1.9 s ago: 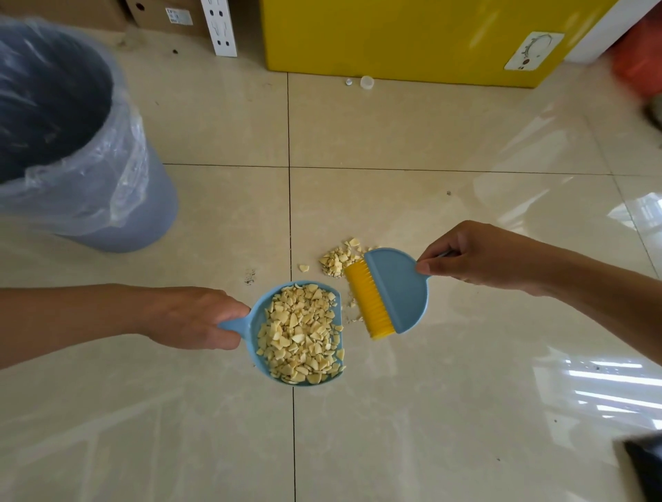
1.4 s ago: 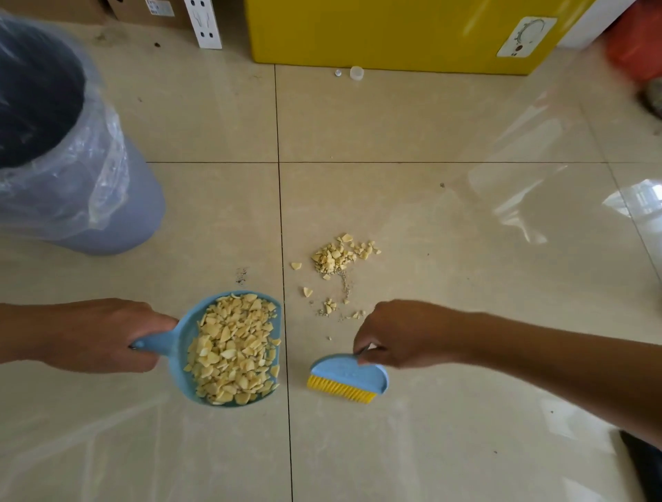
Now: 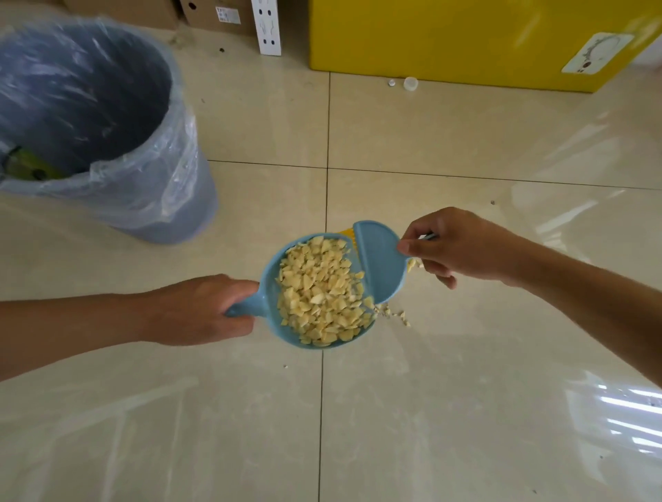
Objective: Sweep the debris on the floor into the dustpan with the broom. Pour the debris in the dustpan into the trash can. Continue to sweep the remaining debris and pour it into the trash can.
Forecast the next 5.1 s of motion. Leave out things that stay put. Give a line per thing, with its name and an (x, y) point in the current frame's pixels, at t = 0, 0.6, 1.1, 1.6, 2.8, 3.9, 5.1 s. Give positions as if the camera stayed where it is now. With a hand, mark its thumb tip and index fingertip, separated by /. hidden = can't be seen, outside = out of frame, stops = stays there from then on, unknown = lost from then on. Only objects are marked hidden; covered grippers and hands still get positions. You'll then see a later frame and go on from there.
light blue dustpan: (313, 292) (192, 141) outside (25, 131) (166, 323) (245, 327) (292, 317)
blue hand broom with yellow bristles: (376, 259) (283, 113) (76, 51) (105, 102) (285, 379) (331, 344) (381, 282)
left hand: (250, 321)/(228, 314) (82, 185)/(96, 173) outside outside (88, 372)/(71, 345) (175, 363)/(165, 348) (248, 351)/(234, 342)
right hand: (402, 245)/(410, 263) (294, 98)/(320, 135) (88, 29)/(120, 48) (99, 53)/(122, 59) (303, 356)/(310, 359) (349, 319)/(353, 321) (407, 314)/(397, 299)

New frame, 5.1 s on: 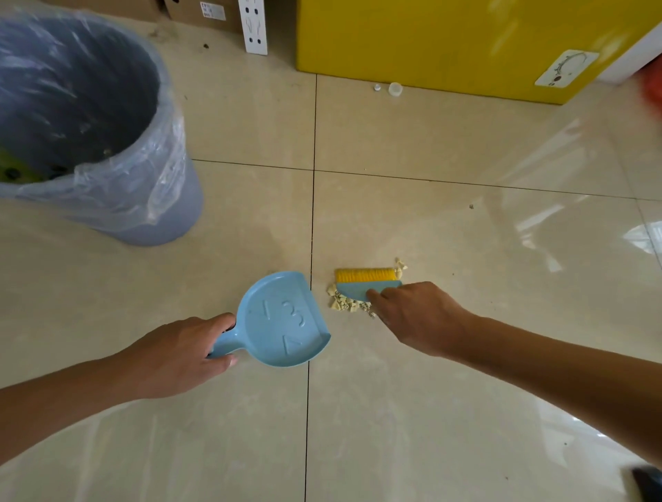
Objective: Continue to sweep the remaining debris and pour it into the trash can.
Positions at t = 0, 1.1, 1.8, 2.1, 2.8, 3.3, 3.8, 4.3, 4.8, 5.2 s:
light blue dustpan: (279, 319) (301, 313) (292, 330) (294, 335) (279, 337) (269, 342) (250, 350) (227, 353) (183, 361) (208, 369)
blue hand broom with yellow bristles: (367, 284) (339, 308) (383, 332) (333, 335) (322, 336) (315, 340) (326, 237) (326, 282) (282, 338) (346, 302)
left hand: (236, 353)/(221, 345) (254, 324)/(243, 320) (240, 337)/(230, 335) (238, 344)/(232, 342) (232, 349)/(222, 344) (213, 356)/(203, 351) (197, 374)/(195, 361) (173, 389)/(157, 384) (112, 408)/(143, 372) (148, 407)/(167, 373)
right hand: (391, 314)/(382, 300) (350, 285)/(356, 304) (386, 317)/(390, 332) (337, 311)/(342, 325) (332, 320)/(334, 331) (321, 326)/(325, 334) (350, 243)/(348, 245) (372, 311)/(342, 286) (336, 341)/(296, 330) (403, 295)/(358, 292)

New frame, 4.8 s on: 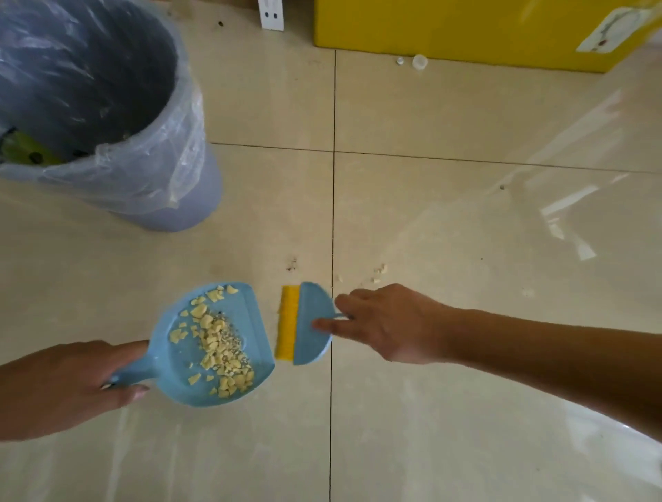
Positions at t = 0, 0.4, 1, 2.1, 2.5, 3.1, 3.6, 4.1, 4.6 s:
light blue dustpan: (209, 345) (233, 353) (285, 302) (264, 356) (277, 355) (301, 329) (350, 296) (337, 314) (334, 315)
blue hand broom with yellow bristles: (306, 323) (370, 288) (392, 266) (345, 245) (412, 263) (435, 260) (421, 238) (432, 284) (405, 289)
left hand: (143, 389)/(171, 355) (176, 389)/(194, 356) (236, 331)/(214, 327) (210, 384)/(210, 369) (224, 375)/(223, 359) (254, 354)/(243, 342) (314, 317)/(299, 311) (295, 332)/(280, 325) (290, 332)/(273, 326)
right hand: (362, 327)/(321, 316) (430, 280)/(383, 277) (430, 284)/(410, 259) (382, 257)/(357, 234) (462, 278)/(430, 257) (479, 262)/(453, 251) (448, 249)/(445, 253) (451, 270)/(467, 288) (423, 273)/(427, 291)

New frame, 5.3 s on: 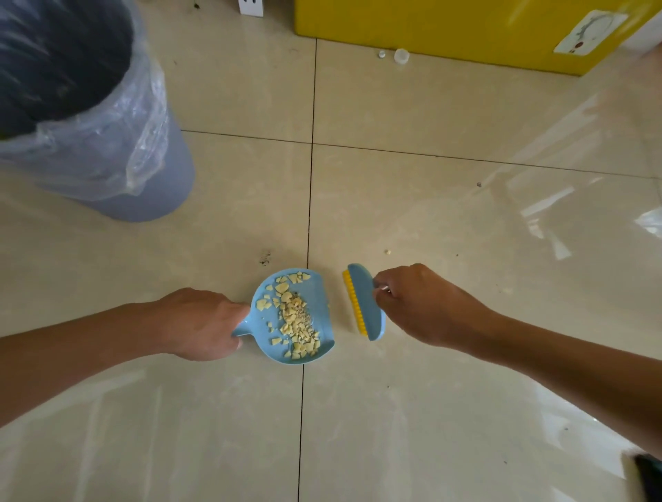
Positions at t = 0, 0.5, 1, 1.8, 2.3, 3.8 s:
light blue dustpan: (290, 317) (282, 318) (252, 327) (312, 307) (326, 304) (250, 308)
blue hand broom with yellow bristles: (364, 301) (352, 301) (331, 329) (466, 241) (404, 253) (425, 262)
left hand: (242, 332)/(230, 323) (233, 335)/(216, 327) (196, 341)/(190, 333) (269, 322)/(250, 315) (293, 318)/(264, 311) (204, 331)/(194, 321)
right hand: (384, 285)/(392, 306) (371, 284)/(374, 301) (352, 306)/(350, 316) (493, 229)/(487, 238) (427, 301)/(429, 293) (453, 248)/(445, 266)

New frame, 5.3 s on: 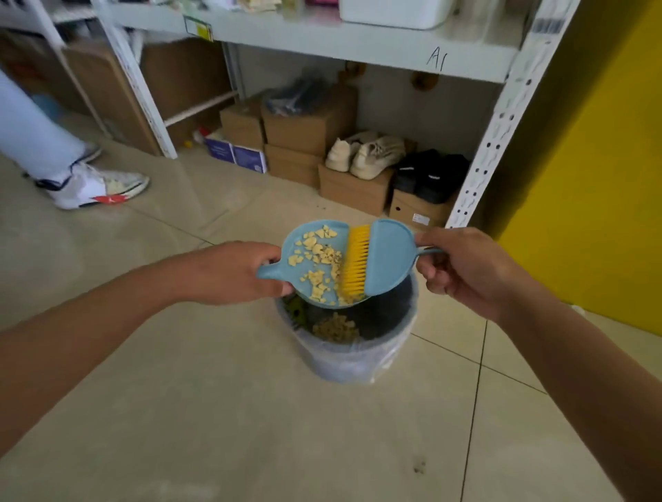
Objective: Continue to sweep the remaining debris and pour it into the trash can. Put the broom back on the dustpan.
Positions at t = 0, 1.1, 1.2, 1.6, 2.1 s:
light blue dustpan: (321, 264) (321, 289) (312, 324) (272, 444) (288, 422)
blue hand broom with yellow bristles: (381, 258) (378, 250) (358, 267) (258, 450) (322, 409)
left hand: (293, 286)/(284, 281) (282, 323)/(263, 323) (265, 364)/(248, 366) (258, 492)/(269, 474) (285, 468)/(271, 451)
right hand: (418, 239)/(406, 254) (411, 210)/(405, 231) (403, 231)/(388, 248) (299, 460)/(289, 453) (336, 455)/(337, 444)

